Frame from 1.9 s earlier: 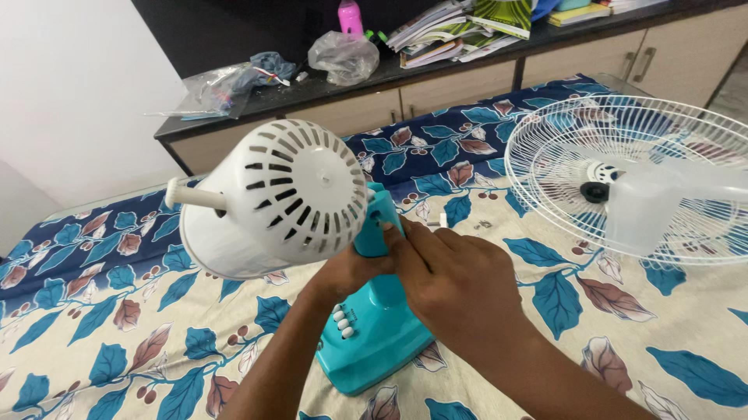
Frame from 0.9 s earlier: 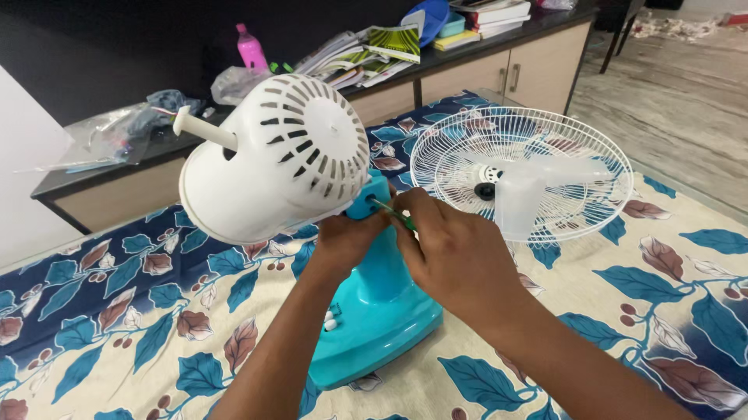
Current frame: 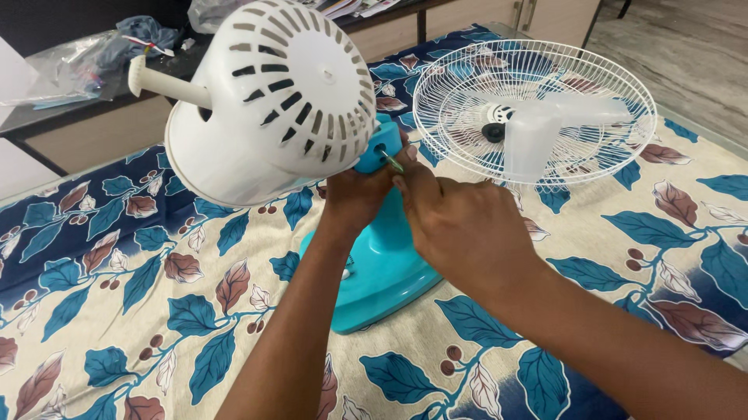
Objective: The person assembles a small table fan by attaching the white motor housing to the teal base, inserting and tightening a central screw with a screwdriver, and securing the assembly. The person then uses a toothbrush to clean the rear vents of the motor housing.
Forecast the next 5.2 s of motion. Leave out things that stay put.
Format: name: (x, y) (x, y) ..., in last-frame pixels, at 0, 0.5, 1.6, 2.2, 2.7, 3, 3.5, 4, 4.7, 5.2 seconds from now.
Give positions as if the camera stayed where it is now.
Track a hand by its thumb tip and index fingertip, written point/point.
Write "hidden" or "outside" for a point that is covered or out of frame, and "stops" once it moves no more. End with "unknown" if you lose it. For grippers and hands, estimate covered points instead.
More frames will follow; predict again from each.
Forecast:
green-handled screwdriver: (396, 166) (399, 156) (395, 162) (397, 154) (395, 160) (391, 166) (390, 166) (395, 153) (393, 159) (422, 175)
left hand: (410, 156)/(401, 138) (411, 154)/(401, 132) (417, 154)/(392, 92) (413, 159)/(393, 98) (416, 155)/(375, 81) (419, 160)/(363, 75) (415, 163)/(408, 152) (411, 168)/(411, 145) stops
right hand: (405, 188)/(419, 177) (414, 164)/(392, 185) (399, 174)/(385, 199) (437, 179)/(419, 144) (407, 190)/(410, 145) (397, 186)/(393, 174) (403, 180)/(411, 215) (417, 171)/(412, 146) (405, 168)/(395, 202) (412, 183)/(404, 160)

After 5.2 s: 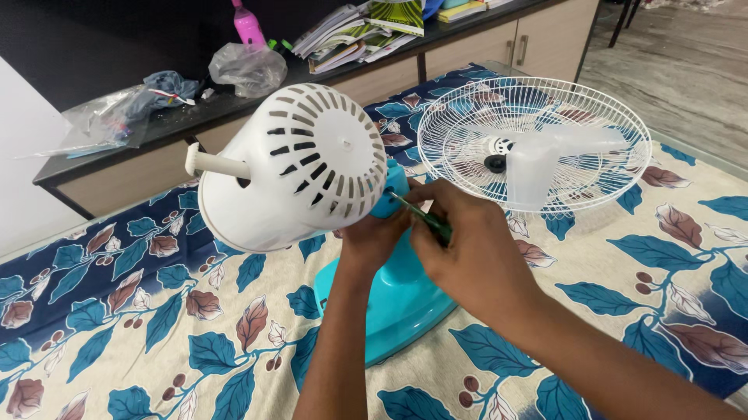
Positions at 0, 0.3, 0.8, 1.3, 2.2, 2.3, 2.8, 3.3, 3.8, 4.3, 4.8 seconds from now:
green-handled screwdriver: (428, 219) (402, 200) (400, 203) (408, 214) (406, 205) (406, 205) (426, 218) (404, 208) (399, 206) (404, 215) (424, 227)
left hand: (418, 208)/(412, 184) (418, 208)/(416, 187) (420, 203)/(418, 189) (418, 211)/(412, 187) (424, 206)/(411, 163) (427, 209)/(411, 165) (420, 209)/(406, 169) (417, 210)/(405, 171) (418, 212)/(404, 171) (417, 206)/(406, 173) (414, 203)/(397, 171)
right hand: (419, 227)/(411, 205) (428, 225)/(422, 197) (414, 212)/(402, 236) (403, 225)/(394, 219) (412, 207)/(414, 246) (425, 213)/(410, 237) (418, 227)/(417, 205) (413, 225)/(416, 228) (419, 212)/(412, 235) (419, 214)/(413, 226) (430, 209)/(437, 247)

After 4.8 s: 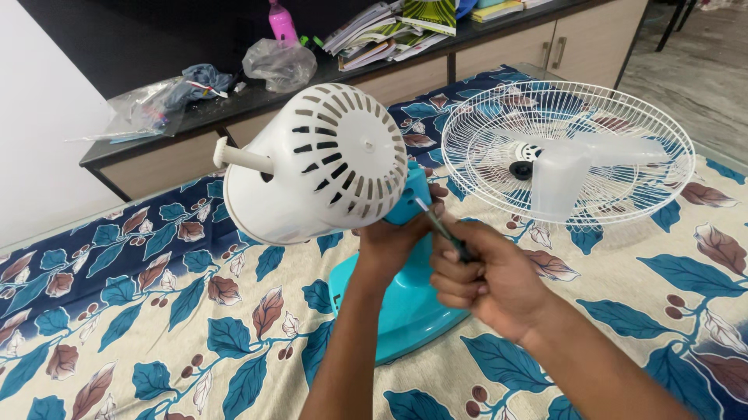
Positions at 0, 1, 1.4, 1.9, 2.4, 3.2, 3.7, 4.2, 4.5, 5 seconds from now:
table fan body (teal base with white motor housing): (404, 198) (304, 171) (286, 198) (299, 211) (299, 225) (260, 211) (301, 179) (350, 184) (360, 226) (364, 232)
green-handled screwdriver: (448, 234) (466, 203) (461, 208) (453, 215) (450, 212) (445, 212) (443, 215) (442, 217) (441, 219) (442, 247)
left hand: (439, 208)/(424, 175) (365, 216)/(333, 180) (307, 270)/(318, 208) (316, 289)/(326, 226) (345, 256)/(298, 247) (303, 225)/(269, 208) (331, 216)/(325, 195) (357, 228)/(340, 174) (339, 219)/(343, 199) (327, 238)/(264, 100)
right hand: (455, 216)/(460, 256) (473, 198)/(471, 232) (467, 206)/(466, 236) (457, 210)/(459, 242) (457, 213)/(460, 245) (451, 212)/(455, 243) (449, 214)/(455, 244) (448, 221)/(446, 240) (448, 217)/(455, 247) (419, 247)/(415, 239)

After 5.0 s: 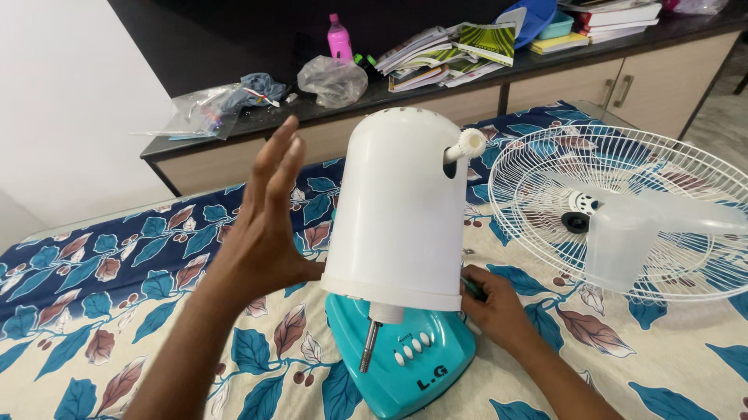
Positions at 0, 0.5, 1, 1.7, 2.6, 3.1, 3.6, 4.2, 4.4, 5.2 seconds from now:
table fan body (teal base with white motor housing): (392, 262) (388, 253) (376, 249) (347, 232) (352, 246) (354, 238) (360, 238) (361, 233) (362, 219) (399, 332)
green-handled screwdriver: (472, 287) (449, 309) (451, 308) (449, 305) hidden hidden (485, 305) stops
bolt with white plastic knob: (424, 247) (424, 247) (424, 247) (424, 247) (424, 247) (427, 214) (432, 145) (416, 157) (443, 140) (392, 175)
left hand: (352, 275)/(302, 144) (378, 186)/(482, 222) (335, 208)/(433, 173) (304, 193)/(342, 94) (301, 182)/(350, 89) (308, 183)/(349, 78) (335, 183)/(361, 74) (391, 222)/(363, 209) (386, 212)/(374, 194) (375, 403)/(425, 364)
right hand: (447, 287)/(444, 276) (430, 318)/(440, 292) (426, 317)/(434, 291) (424, 316)/(434, 293) (456, 285)/(465, 276) (425, 255)/(413, 244) (420, 165)/(411, 117) (387, 183)/(381, 144) (406, 166)/(409, 123) (378, 213)/(363, 165)

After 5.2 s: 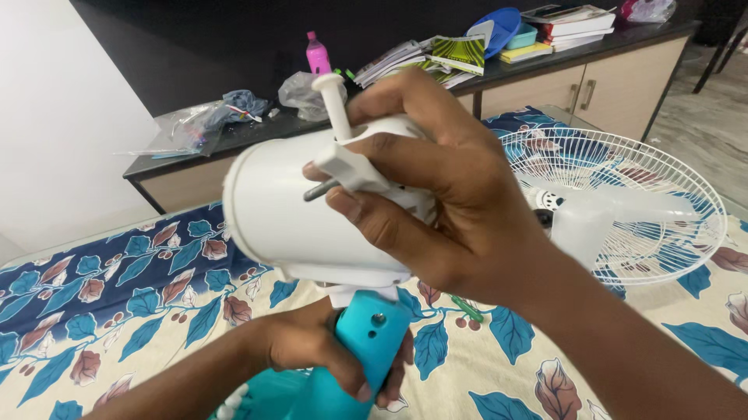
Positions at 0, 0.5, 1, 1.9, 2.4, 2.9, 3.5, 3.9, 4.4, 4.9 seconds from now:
table fan body (teal base with white motor housing): (372, 321) (351, 345) (340, 350) (330, 350) (326, 332) (330, 332) stops
green-handled screwdriver: (465, 307) (465, 307) (465, 307) (465, 307) (452, 297) (397, 309) (338, 338) (324, 342) (328, 345) (350, 348)
bolt with white plastic knob: (345, 171) (482, 270) (474, 339) (506, 294) hidden hidden (508, 293) stops
left hand: (357, 395)/(404, 356) (342, 391)/(350, 366) (325, 391)/(345, 350) (322, 383)/(329, 323) (300, 347)/(313, 309) (307, 342)/(314, 306) (305, 340)/(315, 309) (305, 343)/(314, 308) (297, 356)/(300, 313) (291, 361)/(293, 319)
right hand: (341, 208)/(326, 167) (468, 278)/(452, 257) (459, 345)/(457, 321) (510, 309)/(519, 306) (468, 307)/(476, 297) (422, 310)/(421, 296) (353, 358)/(353, 337) (359, 350)/(357, 342) (362, 370)/(359, 366) (351, 365)/(358, 343)

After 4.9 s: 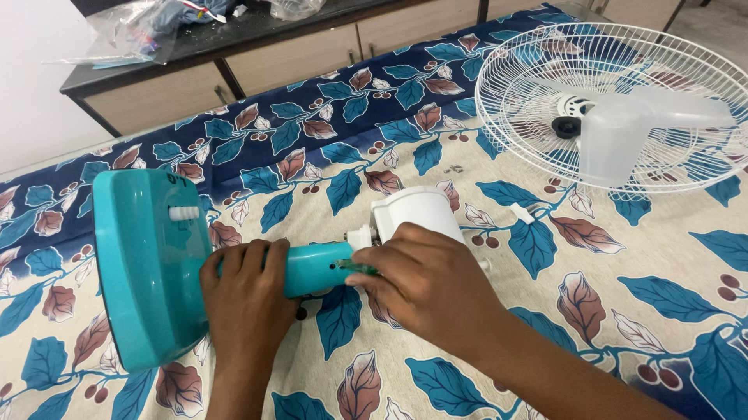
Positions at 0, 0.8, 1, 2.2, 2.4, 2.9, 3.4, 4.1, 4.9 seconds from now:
table fan body (teal base with white motor housing): (327, 266) (320, 265) (306, 268) (326, 264) (325, 264) (330, 262) (319, 268) (313, 265) (316, 272)
green-handled screwdriver: (360, 267) (339, 261) (377, 252) (578, 203) (567, 213) stops
bolt with white plastic knob: (522, 212) (522, 212) (522, 212) (522, 212) (522, 212) (509, 193) (335, 260) (322, 264) (335, 273)
left hand: (284, 293)/(282, 248) (278, 294)/(278, 247) (276, 291)/(278, 247) (290, 294)/(280, 246) (288, 292)/(280, 245) (292, 290)/(284, 241) (285, 291)/(283, 246) (297, 297)/(288, 242) (340, 290)/(326, 259)
right hand: (354, 292)/(361, 268) (335, 278)/(359, 269) (346, 292)/(335, 287) (568, 204)/(573, 195) (554, 217)/(563, 206) (513, 208)/(506, 189) (348, 260)/(330, 253) (352, 278)/(338, 266) (338, 271)/(337, 258)

